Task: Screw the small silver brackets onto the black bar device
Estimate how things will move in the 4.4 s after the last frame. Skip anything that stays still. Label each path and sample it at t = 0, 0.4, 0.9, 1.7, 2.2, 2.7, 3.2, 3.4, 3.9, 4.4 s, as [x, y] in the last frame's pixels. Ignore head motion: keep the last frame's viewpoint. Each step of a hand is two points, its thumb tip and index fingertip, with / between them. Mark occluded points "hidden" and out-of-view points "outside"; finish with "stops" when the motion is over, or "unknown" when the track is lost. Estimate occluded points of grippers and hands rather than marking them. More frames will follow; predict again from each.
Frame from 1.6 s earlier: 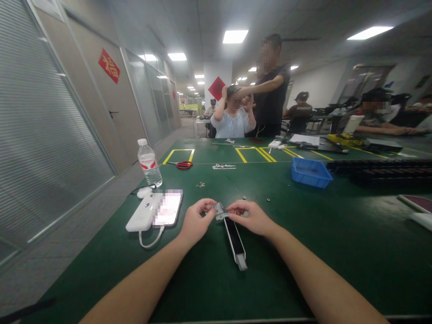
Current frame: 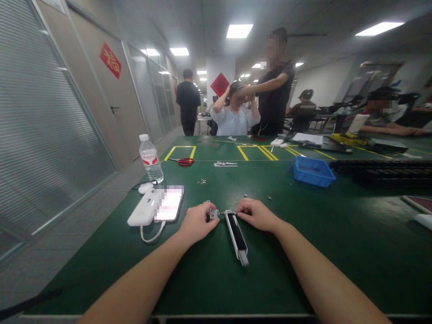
small silver bracket: hidden hidden hidden [208, 204] [208, 204] [208, 204] [208, 204] [210, 206] [210, 202] [231, 211]
left hand: [217, 219]/[217, 213] [217, 219]/[217, 213] [219, 218]/[216, 211] [219, 218]/[220, 212] [219, 221]/[221, 213] [220, 221]/[222, 212] [208, 211]/[212, 201] [206, 210]/[212, 201] [206, 205]/[209, 206] [224, 216]/[231, 217]
right hand: [239, 214]/[237, 216] [239, 215]/[237, 216] [239, 215]/[237, 216] [239, 214]/[237, 216] [239, 214]/[237, 216] [238, 214]/[236, 215] [243, 210]/[235, 208] [242, 208]/[236, 207] [240, 205]/[235, 205] [233, 208]/[231, 202]

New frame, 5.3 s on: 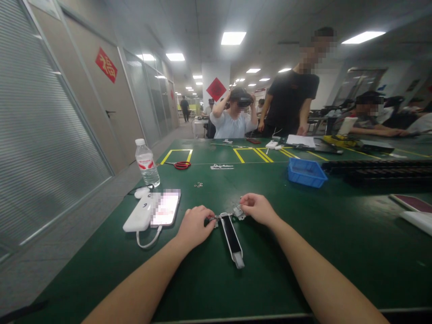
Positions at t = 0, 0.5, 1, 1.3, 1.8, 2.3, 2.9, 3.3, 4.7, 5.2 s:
small silver screw: [241, 197] [241, 197] [241, 197] [241, 197] [241, 197] [241, 197] [241, 197] [241, 197] [244, 202] [229, 206]
left hand: [214, 221]/[215, 220] [215, 221]/[216, 220] [215, 220]/[217, 220] [216, 220]/[217, 219] [215, 218]/[217, 219] [216, 219]/[217, 219] [216, 218]/[216, 219] [214, 218]/[215, 218] [214, 218]/[217, 218] [220, 219]/[221, 213]
right hand: [243, 209]/[242, 205] [240, 212]/[239, 207] [237, 214]/[236, 211] [238, 214]/[234, 215] [236, 215]/[231, 215] [234, 218]/[231, 216] [236, 216]/[232, 211] [266, 197]/[263, 192] [244, 202]/[244, 204] [229, 206]/[229, 209]

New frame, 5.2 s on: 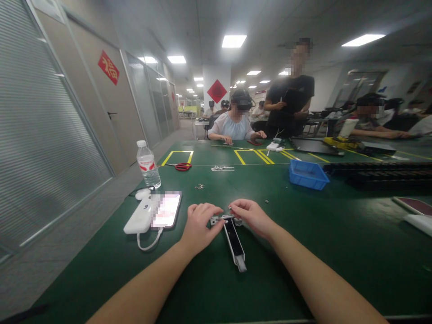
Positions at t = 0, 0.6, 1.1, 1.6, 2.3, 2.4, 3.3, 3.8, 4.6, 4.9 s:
left hand: [222, 221]/[222, 215] [224, 220]/[221, 219] [220, 218]/[220, 217] [213, 222]/[214, 221] [215, 222]/[217, 221] [215, 222]/[217, 221] [215, 220]/[217, 221] [217, 221]/[216, 222] [216, 221]/[217, 215] [217, 221]/[217, 222]
right hand: [230, 208]/[231, 211] [222, 216]/[226, 218] [225, 215]/[225, 216] [236, 214]/[234, 213] [235, 217]/[235, 220] stops

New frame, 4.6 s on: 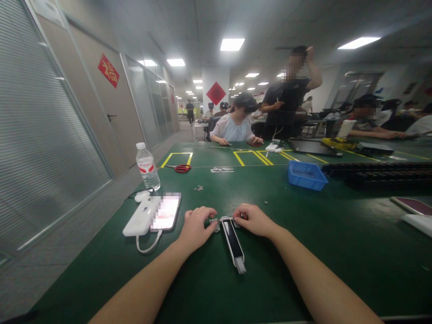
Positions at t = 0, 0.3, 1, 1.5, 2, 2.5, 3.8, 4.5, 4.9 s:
small silver screw: [265, 202] [265, 202] [265, 202] [265, 202] [265, 202] [265, 202] [265, 204] [236, 215] hidden
right hand: [237, 219]/[234, 222] [237, 219]/[235, 222] [237, 219]/[234, 222] [237, 220]/[234, 222] [237, 219]/[235, 222] [237, 219]/[235, 222] [267, 205]/[265, 204] [237, 220]/[236, 217] [236, 220]/[234, 218]

